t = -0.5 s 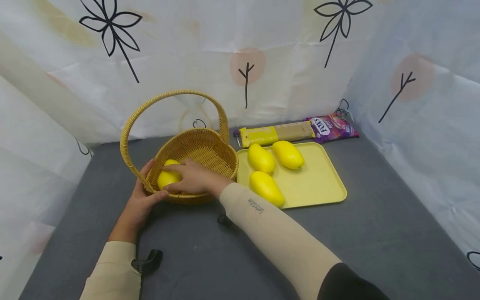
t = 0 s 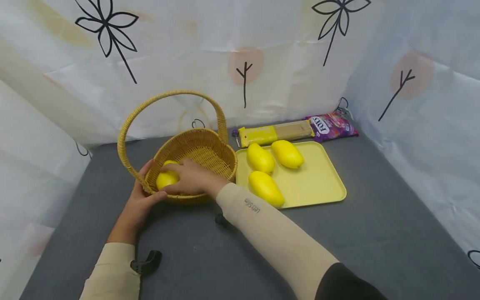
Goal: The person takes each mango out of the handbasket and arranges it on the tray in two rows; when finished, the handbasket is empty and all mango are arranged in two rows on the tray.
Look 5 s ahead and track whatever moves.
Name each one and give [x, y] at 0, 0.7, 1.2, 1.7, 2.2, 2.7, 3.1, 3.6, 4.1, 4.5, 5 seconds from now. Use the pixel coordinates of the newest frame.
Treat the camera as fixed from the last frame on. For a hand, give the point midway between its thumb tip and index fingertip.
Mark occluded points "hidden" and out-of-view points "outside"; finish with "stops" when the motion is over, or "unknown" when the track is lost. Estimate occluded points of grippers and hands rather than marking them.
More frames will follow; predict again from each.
yellow mango: [168, 177] [177, 173] [173, 165] [177, 156] [193, 162] [226, 161] [256, 164] [287, 170] [296, 183] stops
right hand: [158, 180] [174, 175] [175, 168] [178, 158] [195, 163] [226, 162] [255, 164] [287, 170] [295, 181] stops

